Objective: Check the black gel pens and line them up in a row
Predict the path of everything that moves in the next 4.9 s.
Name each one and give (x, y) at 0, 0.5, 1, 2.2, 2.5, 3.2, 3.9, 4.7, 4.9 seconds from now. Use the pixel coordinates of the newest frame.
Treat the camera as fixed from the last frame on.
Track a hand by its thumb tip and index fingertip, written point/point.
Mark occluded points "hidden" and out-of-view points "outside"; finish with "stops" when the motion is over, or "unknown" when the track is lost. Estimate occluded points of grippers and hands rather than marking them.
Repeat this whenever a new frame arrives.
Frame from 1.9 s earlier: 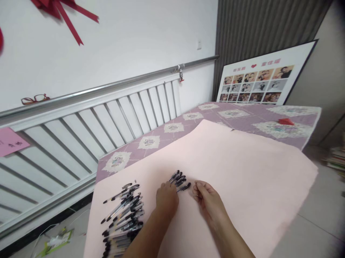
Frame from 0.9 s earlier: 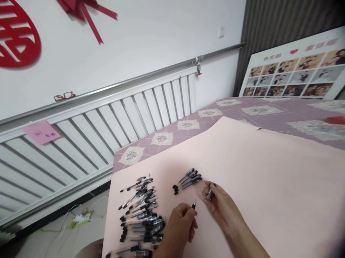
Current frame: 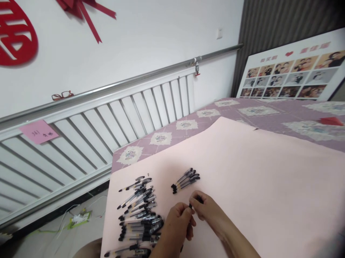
black gel pen: (190, 210) (189, 208) (189, 209) (147, 201) (146, 204) hidden hidden hidden hidden
clear pen cap with black clip: (199, 199) (199, 199) (198, 199) (182, 214) (169, 214) (159, 212) (156, 208) (150, 209) (149, 213)
left hand: (192, 209)/(194, 213) (191, 209)/(193, 212) (190, 209)/(193, 214) (153, 202)/(155, 194) (148, 207)/(156, 200) (147, 207)/(154, 206) (146, 210)/(154, 209) (131, 215)/(140, 211) (115, 232)/(123, 229)
right hand: (189, 197)/(192, 202) (189, 196)/(193, 203) (188, 196)/(192, 204) (178, 214)/(175, 214) (172, 216)/(166, 216) (165, 210)/(160, 209) (161, 205)/(159, 205) (156, 203)/(154, 204) (160, 201)/(157, 202)

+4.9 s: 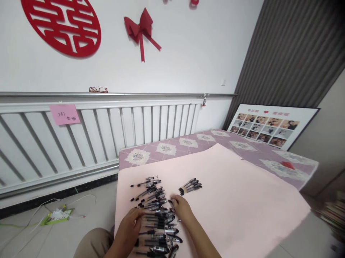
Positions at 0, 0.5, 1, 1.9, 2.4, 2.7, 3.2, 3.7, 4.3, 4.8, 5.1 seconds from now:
black gel pen: (192, 190) (192, 190) (192, 190) (193, 197) (170, 233) (171, 249) (174, 246) (166, 249) (168, 253) stops
clear pen cap with black clip: hidden hidden hidden hidden hidden (184, 248) (187, 241) (191, 247) (189, 249) (186, 250) (186, 252)
left hand: (141, 216)/(146, 215) (141, 227)/(143, 229) unknown
right hand: (174, 199)/(170, 200) (189, 196)/(184, 195) (198, 193)/(194, 189) (197, 204)/(193, 203) (177, 241)/(174, 237) (174, 242)/(175, 246) (180, 236)/(179, 239) (182, 237)/(182, 243) (176, 241)/(174, 243) (173, 244)/(172, 244) (173, 244)/(174, 252)

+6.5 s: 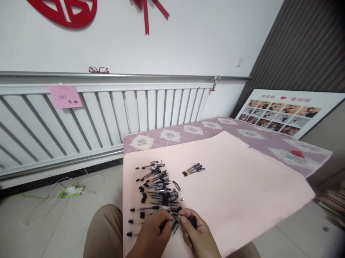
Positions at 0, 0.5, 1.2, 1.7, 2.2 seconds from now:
black gel pen: (164, 224) (163, 222) (163, 214) (168, 218) (171, 218)
clear pen cap with black clip: (193, 221) (186, 222) (182, 210) (175, 214) (174, 212)
left hand: (168, 221)/(173, 227) (169, 218)/(170, 222) (166, 213)/(166, 214) (168, 212)/(169, 214) (173, 210)/(170, 213)
right hand: (181, 214)/(179, 216) (173, 215)/(174, 218) (176, 207)/(175, 202) (178, 206)/(171, 200) (173, 211)/(168, 199)

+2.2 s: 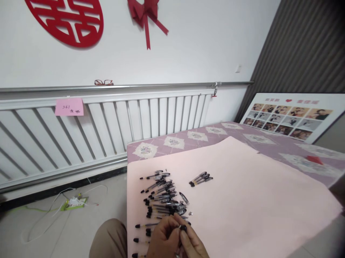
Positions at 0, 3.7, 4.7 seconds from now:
black gel pen: (203, 181) (203, 186) (209, 243)
clear pen cap with black clip: hidden (206, 179) (217, 225)
left hand: (182, 228)/(178, 231) (194, 190)/(195, 194) (204, 249)/outside
right hand: (182, 230)/(176, 215) (211, 228)/(206, 227) (219, 216)/(214, 213)

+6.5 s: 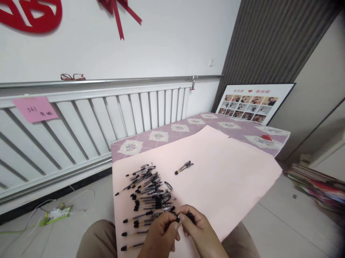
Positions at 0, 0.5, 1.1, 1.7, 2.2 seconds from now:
black gel pen: (174, 222) (174, 221) (175, 221) (170, 228) (166, 219)
left hand: (180, 221)/(178, 231) (178, 220)/(176, 231) (179, 220)/(181, 223) (175, 216)/(175, 220) (173, 217)/(171, 218)
right hand: (178, 211)/(177, 215) (179, 211)/(176, 210) (184, 207)/(180, 207) (176, 212)/(175, 214) (181, 207)/(177, 204)

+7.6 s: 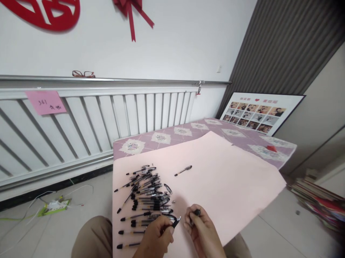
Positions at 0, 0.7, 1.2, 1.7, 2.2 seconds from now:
clear pen cap with black clip: (195, 216) (188, 224) (191, 226) (188, 225) (188, 228)
right hand: (190, 208)/(192, 209) (178, 219)/(176, 223) (178, 217)/(179, 224) (176, 219)/(176, 221) (175, 221)/(178, 228)

